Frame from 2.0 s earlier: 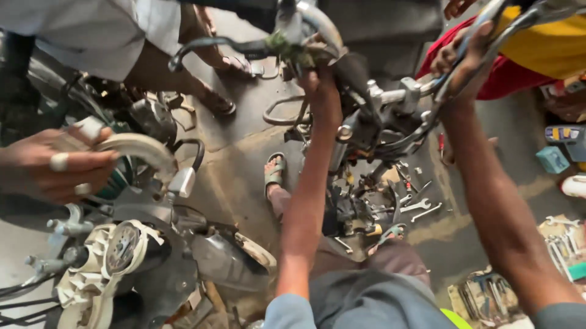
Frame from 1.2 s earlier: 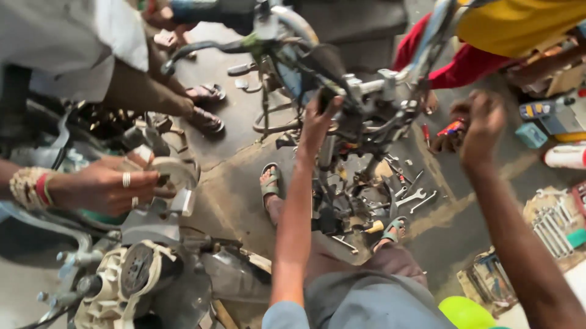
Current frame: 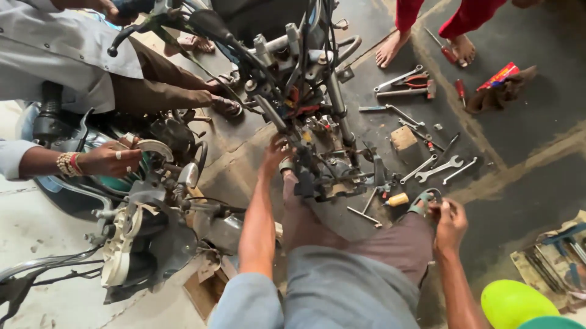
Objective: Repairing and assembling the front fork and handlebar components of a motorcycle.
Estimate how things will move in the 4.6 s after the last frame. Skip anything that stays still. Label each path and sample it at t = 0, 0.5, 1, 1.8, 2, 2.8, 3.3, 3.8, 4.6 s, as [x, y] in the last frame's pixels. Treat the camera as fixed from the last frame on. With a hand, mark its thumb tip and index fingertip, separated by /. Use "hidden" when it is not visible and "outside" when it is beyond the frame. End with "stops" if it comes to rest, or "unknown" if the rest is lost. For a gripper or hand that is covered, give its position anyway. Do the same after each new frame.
motorcycle handlebar and front fork assembly: [277, 44] [278, 36] [282, 42] [310, 67] [317, 65] [310, 45] [349, 33] [352, 41] [330, 61]
black cylindrical ignition lock: hidden hidden hidden hidden hidden hidden hidden [271, 134] [243, 134]
left hand: [295, 149]/[287, 132] [299, 138]/[292, 129] [299, 147]/[294, 136] [317, 185]/[302, 171] [318, 182]/[299, 170] [286, 162]/[294, 158] [284, 130]/[271, 117] [282, 111]/[283, 111] [253, 124]/[246, 122]
right hand: [444, 202]/[441, 198] [440, 210]/[437, 207] [352, 148]/[355, 144] [368, 163]/[383, 141] [365, 166]/[373, 149] [395, 144]/[402, 134] [384, 141]/[388, 127] [381, 144]/[388, 130] [378, 143]/[386, 131]

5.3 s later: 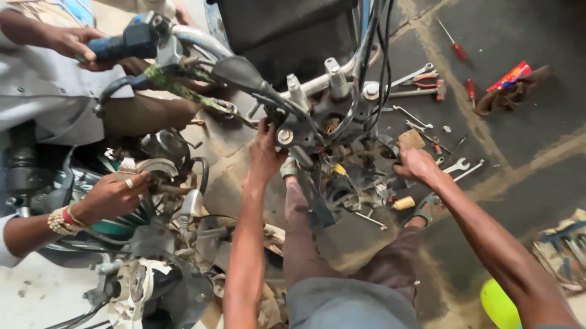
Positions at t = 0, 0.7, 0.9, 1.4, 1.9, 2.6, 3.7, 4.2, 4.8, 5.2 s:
motorcycle handlebar and front fork assembly: [317, 85] [317, 84] [319, 83] [319, 83] [319, 83] [319, 83] [290, 86] [291, 90] [314, 81] [327, 74]
black cylindrical ignition lock: [273, 121] hidden hidden hidden hidden hidden hidden [270, 130] [301, 141] [320, 149]
left hand: [282, 144]/[274, 118] [288, 153]/[289, 138] [290, 151]/[289, 122] [294, 155]/[296, 136] [286, 144]/[283, 129] [278, 137]/[271, 122] [269, 140]/[257, 129] [271, 143]/[255, 125] [287, 146]/[292, 127] [284, 139]/[292, 134]
right hand: [396, 168]/[403, 154] [363, 163]/[372, 139] [355, 151]/[362, 131] [323, 149]/[343, 126] [329, 151]/[345, 124] [330, 149]/[341, 139] [295, 166]/[295, 142] [283, 177]/[290, 153] [305, 171]/[309, 149] [309, 162]/[328, 134]

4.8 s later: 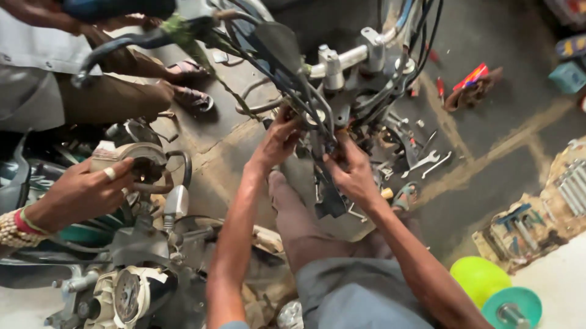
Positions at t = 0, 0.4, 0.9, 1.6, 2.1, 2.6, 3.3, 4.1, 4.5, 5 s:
motorcycle handlebar and front fork assembly: [351, 58] [361, 53] [354, 52] [360, 63] [359, 57] [359, 57] [342, 48] [333, 50] [334, 38] [334, 38]
black cylindrical ignition lock: [316, 129] [337, 136] [340, 124] [344, 131] [349, 131] [340, 123] hidden hidden hidden hidden
left hand: [298, 135]/[309, 113] [293, 128]/[303, 122] [286, 133]/[292, 118] [298, 139]/[294, 139] [324, 137]/[295, 118] [306, 141]/[294, 122] [307, 139]/[299, 120] [306, 134]/[292, 111] [320, 139]/[292, 110] [322, 142]/[298, 118]
right hand: [327, 160]/[331, 136] [334, 149]/[353, 119] [363, 138]/[360, 118] [355, 131]/[365, 115] [355, 130]/[368, 115] [350, 124]/[363, 117] [345, 129]/[359, 113] [329, 126]/[336, 115] [322, 123]/[331, 118] [324, 126]/[336, 118]

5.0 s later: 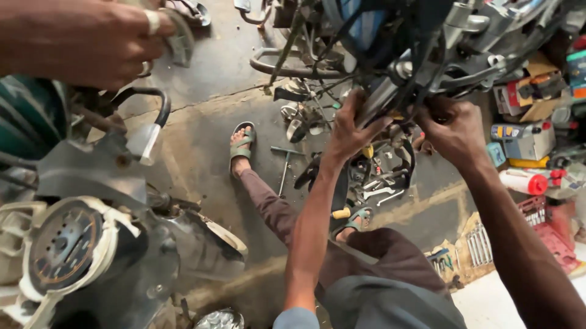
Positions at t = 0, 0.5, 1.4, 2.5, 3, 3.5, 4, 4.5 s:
motorcycle handlebar and front fork assembly: [472, 26] [476, 32] hidden hidden hidden [520, 20] stops
black cylindrical ignition lock: hidden hidden [421, 103] [411, 102] [403, 109] [416, 108] [427, 98] [397, 113]
left hand: [392, 128]/[374, 96] [362, 103]/[354, 76] [343, 76]/[351, 73] [338, 66]/[353, 69] [340, 93]/[334, 75] [350, 113]/[342, 87] [398, 113]/[366, 75] [350, 126]/[335, 90]
right hand: [414, 110]/[418, 108] [410, 118]/[413, 107] [452, 100]/[465, 76] [438, 97]/[457, 72] [453, 99]/[472, 87] [462, 102]/[475, 79] [438, 102]/[459, 85] [447, 134]/[468, 118]

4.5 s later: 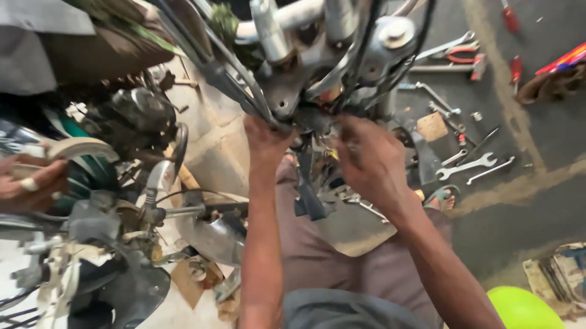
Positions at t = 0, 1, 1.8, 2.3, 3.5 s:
motorcycle handlebar and front fork assembly: [302, 15] [281, 46] [270, 20] stops
long thin black cable: hidden hidden [275, 135] [279, 141] [216, 216]
left hand: [304, 131]/[264, 105] [247, 116]/[251, 94] [249, 101]/[254, 94] [273, 118]/[264, 98] [237, 285]/[230, 287]
right hand: [336, 147]/[349, 125] [328, 184]/[327, 157] [399, 232]/[400, 213] [416, 220]/[424, 209] [540, 247]/[539, 240]

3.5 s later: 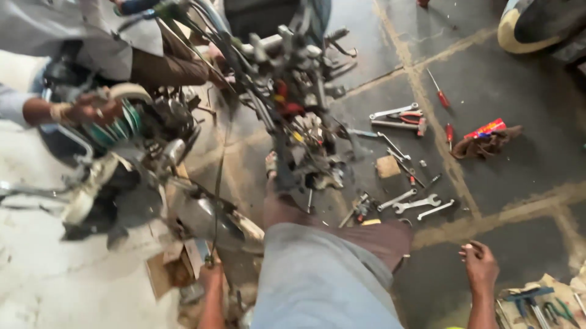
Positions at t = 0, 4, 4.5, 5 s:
right hand: [463, 245]/[465, 242] [404, 87]/[404, 91] [420, 70]/[412, 73] [476, 93]/[476, 91]

